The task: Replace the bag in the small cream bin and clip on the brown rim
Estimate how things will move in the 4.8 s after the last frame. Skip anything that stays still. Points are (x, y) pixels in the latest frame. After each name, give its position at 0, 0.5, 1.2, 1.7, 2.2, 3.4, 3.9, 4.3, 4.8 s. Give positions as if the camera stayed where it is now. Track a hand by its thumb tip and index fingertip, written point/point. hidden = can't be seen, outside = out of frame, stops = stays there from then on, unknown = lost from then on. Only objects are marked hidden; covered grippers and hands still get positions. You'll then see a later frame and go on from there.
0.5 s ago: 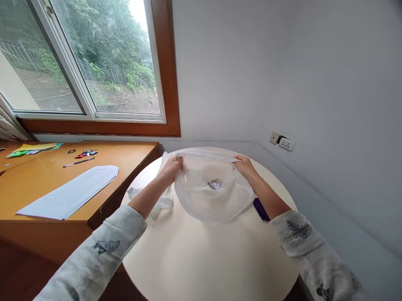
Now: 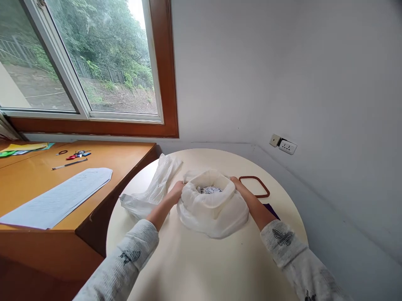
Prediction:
white plastic bin liner: (212, 209) (212, 218) (212, 224) (211, 226) stops
left hand: (195, 184)/(194, 187) (194, 196)/(191, 192) (200, 191)/(185, 170) (209, 213)/(180, 177) (214, 215)/(185, 181) (214, 219)/(192, 188) unknown

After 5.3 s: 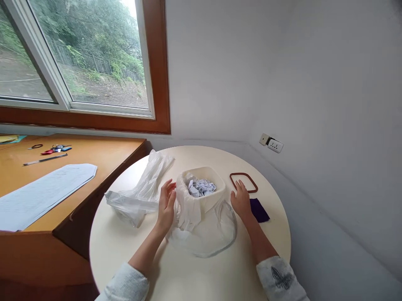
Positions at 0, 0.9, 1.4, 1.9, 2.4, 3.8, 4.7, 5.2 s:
brown plastic rim: (244, 182) (234, 174) (204, 156) (199, 169) (202, 171) (194, 153) (195, 185) (200, 177)
left hand: (174, 190)/(173, 180) (172, 186)/(173, 185) (176, 151)/(174, 146) (185, 164)/(187, 163) (187, 168)/(190, 164) (191, 161)/(191, 176) (186, 170)/(191, 178) (189, 171)/(192, 167)
right hand: (234, 191)/(235, 180) (235, 185)/(232, 184) (223, 167)/(219, 169) (223, 180)/(221, 184) (223, 186)/(225, 190) (203, 173)/(202, 175) (214, 168)/(208, 162) (218, 168)/(217, 176)

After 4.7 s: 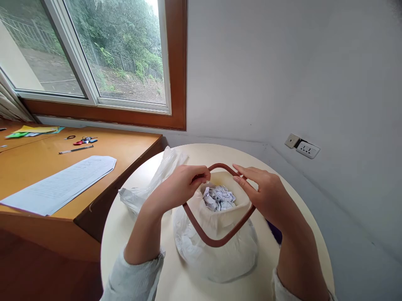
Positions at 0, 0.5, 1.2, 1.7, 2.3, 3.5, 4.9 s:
white plastic bin liner: (216, 245) (216, 245) (216, 245) (216, 245) (216, 245) (219, 238) (205, 182)
small cream bin: (219, 209) (219, 209) (219, 209) (219, 209) (219, 209) (220, 205) (201, 167)
brown plastic rim: (219, 205) (223, 189) (222, 192) (222, 190) (221, 190) (219, 191) (201, 152)
left hand: (204, 176)/(209, 186) (207, 177)/(209, 171) (213, 203)/(210, 173) (215, 205)/(210, 173) (214, 207)/(210, 175) (217, 210)/(209, 172) (206, 164)/(202, 161)
right hand: (240, 177)/(231, 167) (243, 176)/(240, 185) (241, 180)/(236, 183) (243, 179)/(238, 180) (241, 180)/(237, 181) (240, 183)/(240, 182) (272, 232)/(277, 220)

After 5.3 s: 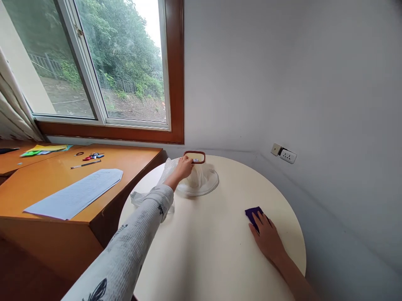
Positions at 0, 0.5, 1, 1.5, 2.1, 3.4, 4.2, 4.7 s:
folded purple cloth: (255, 217) (197, 211) (184, 205) (180, 202) stops
left hand: (193, 165)/(194, 163) (184, 173)/(186, 170) (181, 223)/(186, 212) (202, 262)/(211, 232) unknown
right hand: (250, 225)/(254, 214) (202, 221)/(194, 212) (199, 215)/(191, 204) (236, 262)/(228, 235) unknown

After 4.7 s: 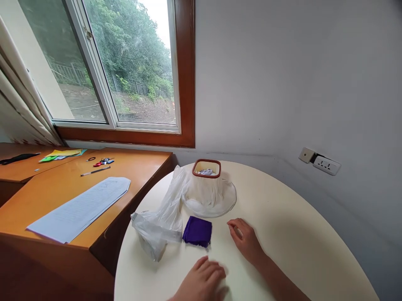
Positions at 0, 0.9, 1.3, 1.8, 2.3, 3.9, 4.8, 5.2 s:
white plastic bin liner: (209, 195) (209, 195) (207, 196) (226, 224) (232, 250) (238, 255) (242, 258) (244, 260)
small cream bin: (207, 180) (207, 180) (208, 181) (224, 203) (231, 228) (236, 232) (238, 234) (239, 234)
brown plastic rim: (207, 168) (207, 168) (208, 170) (224, 190) (232, 214) (277, 200) (271, 206) (262, 204)
left hand: (222, 286)/(226, 279) (213, 228)/(215, 234) (208, 217)/(208, 215) (211, 214)/(197, 196) (228, 257)/(210, 199) (233, 257)/(214, 202) unknown
right hand: (232, 226)/(228, 226) (212, 184)/(210, 174) (210, 179)/(211, 180) (232, 205)/(231, 208) (251, 237)/(245, 236) (276, 211)/(274, 208) (271, 218)/(267, 213) (262, 217)/(257, 213)

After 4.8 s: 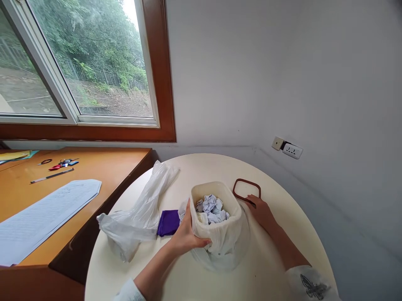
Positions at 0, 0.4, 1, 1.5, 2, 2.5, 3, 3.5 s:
white plastic bin liner: (220, 243) (222, 243) (222, 244) (219, 245) (217, 239) (218, 235) (214, 255) (206, 233)
small cream bin: (217, 221) (217, 221) (218, 223) (218, 223) (218, 223) (218, 223) (218, 223) (207, 209)
right hand: (248, 202)/(245, 198) (241, 202)/(236, 199) (244, 202)/(240, 199) (239, 217)/(236, 216) (245, 197)/(244, 200) (276, 190)/(267, 186) (240, 243)/(238, 239) (226, 213)/(227, 212)

